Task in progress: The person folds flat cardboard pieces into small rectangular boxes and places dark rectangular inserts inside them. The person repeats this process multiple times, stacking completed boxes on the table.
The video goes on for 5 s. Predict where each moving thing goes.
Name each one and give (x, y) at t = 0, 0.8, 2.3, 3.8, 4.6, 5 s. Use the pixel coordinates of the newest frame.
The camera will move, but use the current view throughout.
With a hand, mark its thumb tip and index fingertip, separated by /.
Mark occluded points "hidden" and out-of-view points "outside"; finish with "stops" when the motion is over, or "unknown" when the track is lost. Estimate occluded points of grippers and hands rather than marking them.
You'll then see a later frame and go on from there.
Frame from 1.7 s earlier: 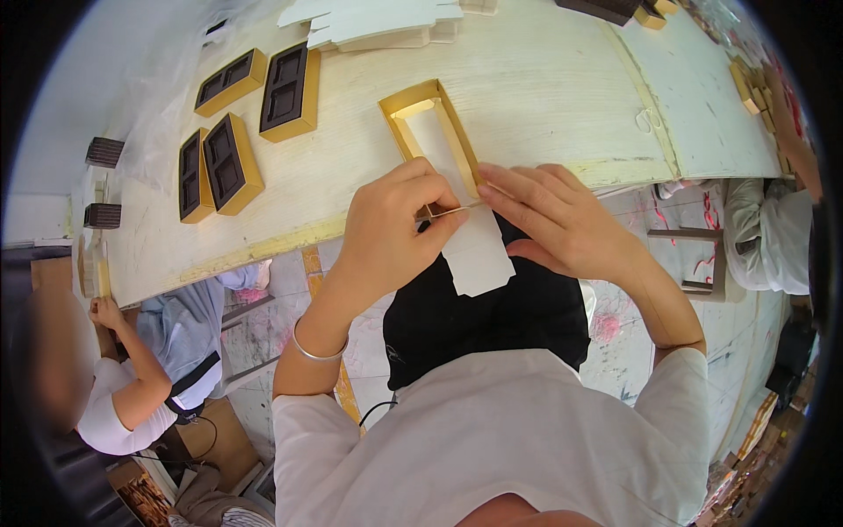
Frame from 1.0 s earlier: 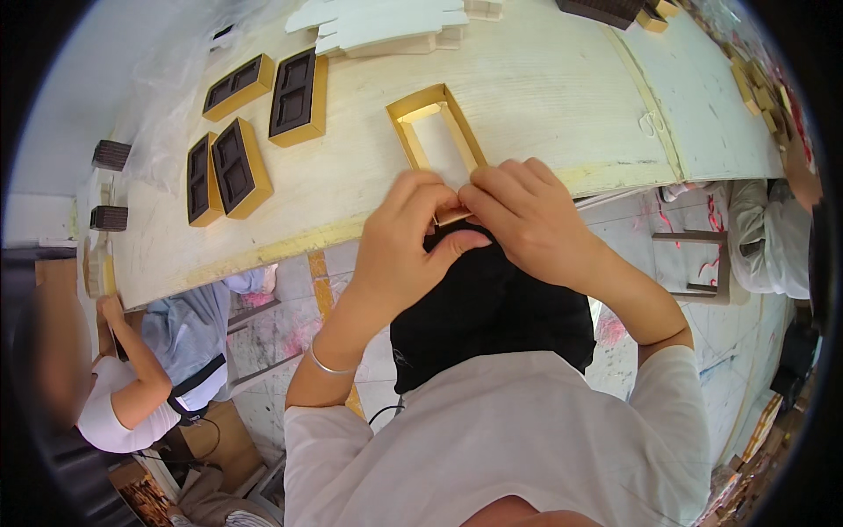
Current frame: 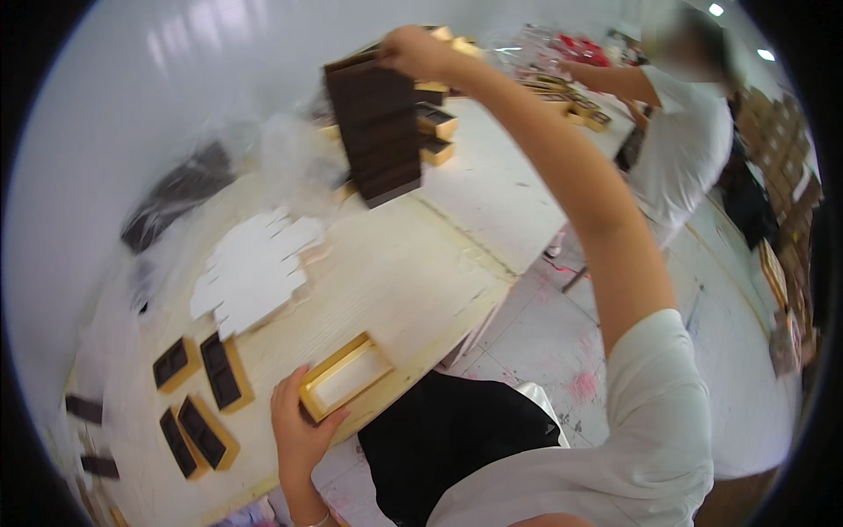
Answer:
gold cardboard box: (345, 375) (382, 359) (540, 150) (547, 123) stops
dark plastic insert: (362, 59) (401, 342) (528, 150) hidden (576, 122) (576, 122)
gold cardboard box: (254, 270) (254, 270) (254, 270) (257, 271) (343, 363) (343, 360)
left hand: (347, 410)/(305, 371) (380, 397)/(327, 346) (357, 406)/(325, 369) (344, 400)/(323, 375) (332, 427)/(319, 419) (356, 423)/(341, 414)
right hand: (378, 64)/(378, 58) (365, 330)/(387, 311) (553, 138)/(542, 128) (290, 315)/(286, 286) (376, 407)/(378, 397) (368, 416)/(368, 404)

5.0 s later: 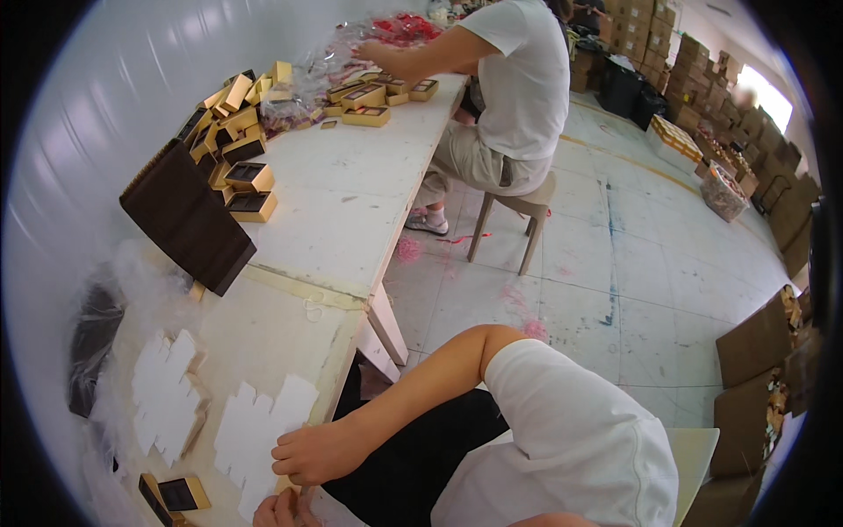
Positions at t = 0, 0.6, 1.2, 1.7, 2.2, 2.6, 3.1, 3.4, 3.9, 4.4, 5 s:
gold cardboard box: (263, 441) (261, 485) (274, 502) (269, 501) (277, 502) (268, 489) (263, 485) (246, 491) (242, 479) (256, 478) (229, 483)
left hand: (302, 491)/(287, 488) (276, 490)/(249, 476) (265, 475)/(252, 454) (264, 475)/(248, 450) (303, 477)/(285, 464) (331, 495)/(303, 474) (321, 469)/(311, 471) (309, 477)/(286, 469) (310, 478)/(294, 475) (306, 492)/(299, 490) (307, 494)/(268, 471)
right hand: (313, 479)/(307, 469) (280, 486)/(249, 470) (298, 477)/(278, 478) (289, 478)/(284, 480) (331, 481)/(311, 471) (326, 454)/(316, 445) (367, 449)/(312, 461) (317, 452)/(301, 447) (322, 469)/(294, 469) (262, 325)/(213, 300) (280, 448)/(266, 449)

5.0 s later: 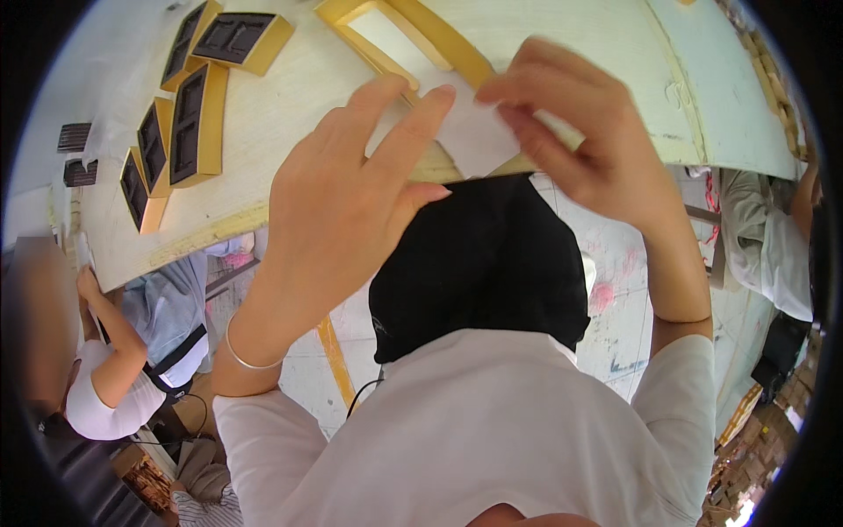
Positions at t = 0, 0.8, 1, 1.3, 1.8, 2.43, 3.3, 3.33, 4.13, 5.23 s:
gold cardboard box: (411, 55) (419, 74) (418, 98) (414, 94) (403, 94) (402, 122) (439, 113) (440, 114) (459, 117) (442, 136)
dark plastic insert: hidden hidden hidden hidden hidden hidden hidden hidden (461, 102) (443, 125)
left hand: (428, 190)/(434, 113) (441, 146)/(423, 124) (443, 175)/(418, 161) (432, 155)/(407, 108) (427, 158)/(406, 141) (443, 230)/(408, 88) (411, 158)/(368, 67) (412, 157)/(368, 69) (425, 162)/(387, 66) (426, 169)/(380, 53)
right hand: (502, 115)/(488, 94) (458, 155)/(443, 118) (485, 198)/(440, 144) (454, 170)/(443, 137) (449, 165)/(445, 149) (485, 171)/(458, 164) unknown

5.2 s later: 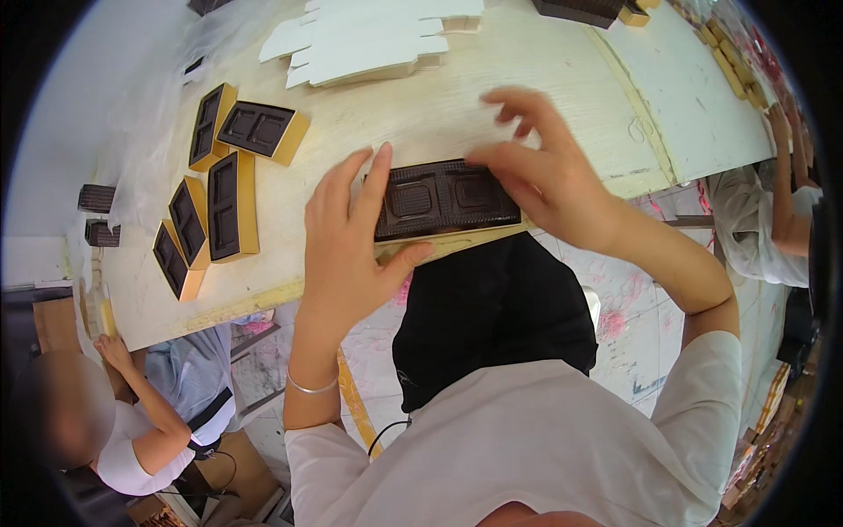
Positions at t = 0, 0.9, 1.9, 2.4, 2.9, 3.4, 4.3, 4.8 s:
gold cardboard box: (445, 208) (441, 197) (637, 80) (707, 48) stops
dark plastic insert: (445, 198) (441, 189) (639, 73) (709, 44) stops
gold cardboard box: (369, 36) (369, 36) (369, 36) (354, 20) (457, 190) (456, 170) (470, 215) (448, 202)
left hand: (437, 242)/(390, 149) (435, 230)/(421, 166) unknown
right hand: (496, 172)/(475, 150) (506, 218)/(486, 175) (458, 51)/(452, 14) (401, 54)/(394, 36) (545, 256)/(533, 242) (508, 239)/(509, 226) (530, 266)/(519, 243) (490, 219)/(473, 181)

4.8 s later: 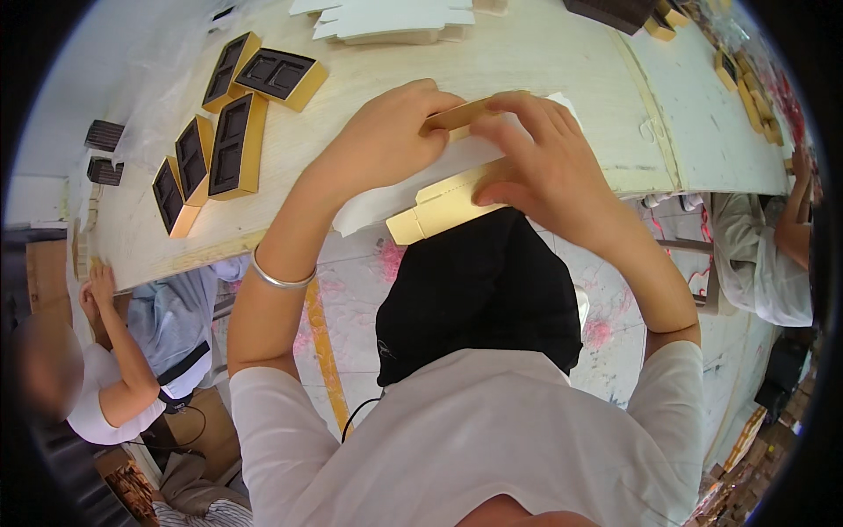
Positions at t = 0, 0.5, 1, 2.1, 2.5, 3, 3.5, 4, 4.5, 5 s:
gold cardboard box: (454, 169) (452, 165) (465, 159) (485, 141) (478, 134) (466, 131) (467, 160) (453, 145) (445, 132) (443, 138)
left hand: (441, 135)/(452, 112) (436, 132)/(463, 113) (424, 185)/(459, 159) (513, 225)/(493, 181) (502, 192)/(474, 149) (493, 201)/(483, 189) (437, 234)/(423, 202) (455, 221)/(448, 195) (465, 193)/(459, 182) (455, 188)/(458, 166)
right hand: (494, 187)/(482, 144) (473, 161)/(467, 165) (475, 232)/(489, 202) (523, 226)/(516, 200) (512, 194)/(523, 162) (507, 210)/(512, 188) (541, 168)/(534, 146) (532, 182)/(507, 148) (493, 200)/(489, 172) (475, 188)/(471, 158)

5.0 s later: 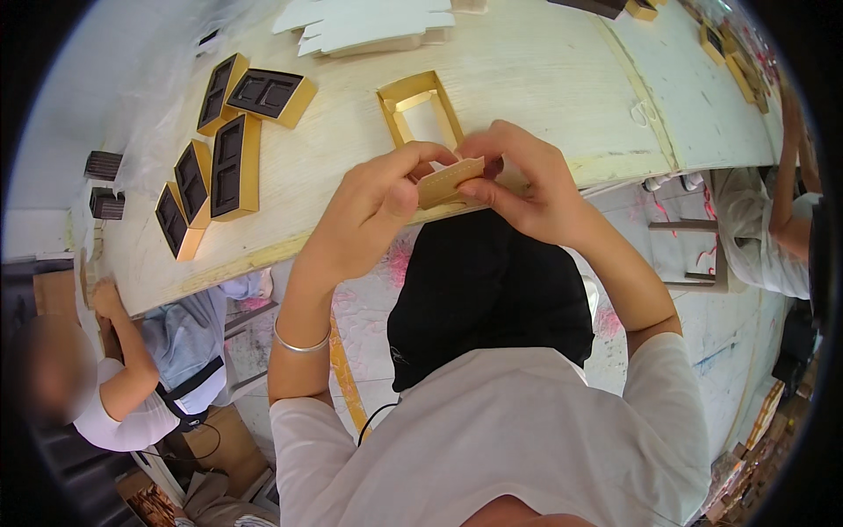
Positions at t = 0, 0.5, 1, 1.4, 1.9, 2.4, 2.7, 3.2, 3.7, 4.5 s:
gold cardboard box: (429, 142) (425, 137) (443, 137) (458, 128) (480, 132) (490, 142) (507, 153) (487, 159) (497, 150) (490, 169)
dark plastic insert: hidden hidden hidden hidden hidden (538, 127) (537, 144) (497, 151) (499, 142) (492, 163)
left hand: (442, 191)/(444, 168) (455, 199)/(431, 194) (390, 138)/(384, 81) (423, 172)/(405, 84) (453, 173)/(434, 96) (464, 186)/(440, 76) (476, 190)/(471, 90) (457, 191)/(465, 106) (488, 201)/(485, 101) (496, 212)/(504, 124)
right hand: (465, 189)/(456, 159) (464, 204)/(458, 191) (529, 178)/(499, 169) unknown

